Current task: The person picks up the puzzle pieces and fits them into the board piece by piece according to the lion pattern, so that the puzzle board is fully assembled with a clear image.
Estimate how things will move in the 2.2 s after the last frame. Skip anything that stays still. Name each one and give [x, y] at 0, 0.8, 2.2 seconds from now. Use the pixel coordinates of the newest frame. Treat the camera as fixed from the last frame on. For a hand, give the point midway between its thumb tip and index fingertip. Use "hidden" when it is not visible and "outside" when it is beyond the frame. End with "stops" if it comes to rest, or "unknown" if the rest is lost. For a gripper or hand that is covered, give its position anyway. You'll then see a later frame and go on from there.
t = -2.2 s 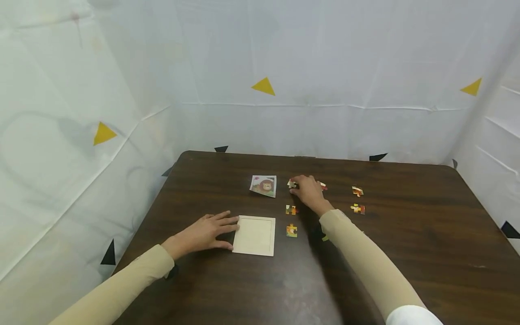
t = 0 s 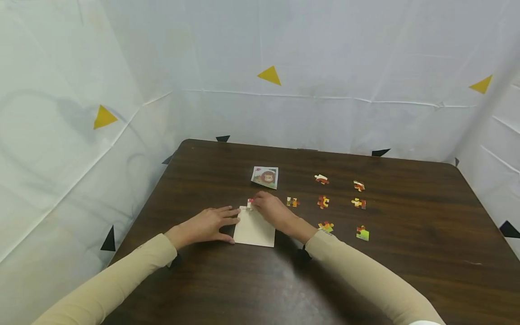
white puzzle piece with pink mark: [250, 204] [243, 213] [244, 212]
right hand: [255, 205] [251, 216] [253, 204]

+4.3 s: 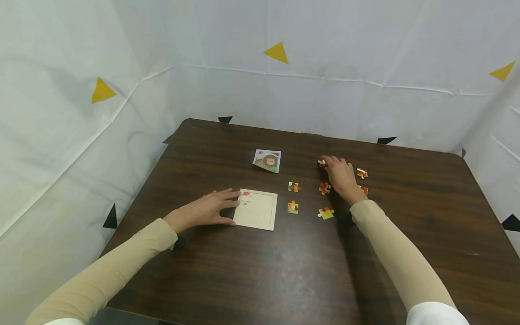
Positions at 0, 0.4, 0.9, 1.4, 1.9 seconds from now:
white and brown mane puzzle piece: [323, 163] [322, 164] [319, 166] [304, 170] [280, 181]
right hand: [323, 162] [322, 164] [319, 169] [307, 175] [283, 184]

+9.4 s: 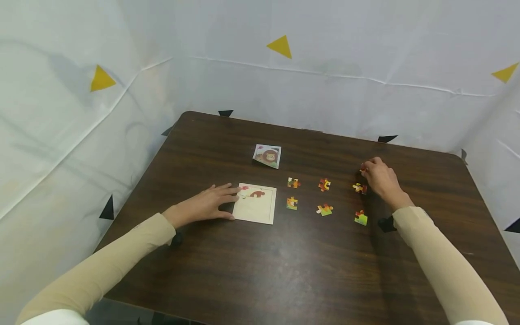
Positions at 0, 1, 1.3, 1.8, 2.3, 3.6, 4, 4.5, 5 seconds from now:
brown, white and green corner puzzle piece: [363, 169] [337, 167] [328, 167] [302, 174] [289, 180] [268, 192] stops
right hand: [359, 171] [334, 166] [325, 171] [301, 180] [288, 186] [268, 194] stops

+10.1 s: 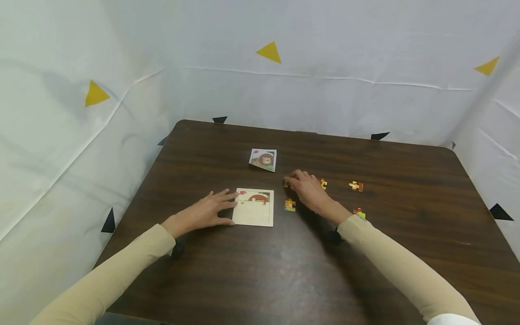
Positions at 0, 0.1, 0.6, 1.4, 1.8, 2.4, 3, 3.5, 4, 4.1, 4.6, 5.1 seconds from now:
orange, green and white edge puzzle piece: [288, 183] [287, 183] [276, 187] [254, 197] [244, 200] [241, 205] stops
right hand: [288, 183] [288, 183] [278, 186] [258, 193] [248, 200] [246, 205] stops

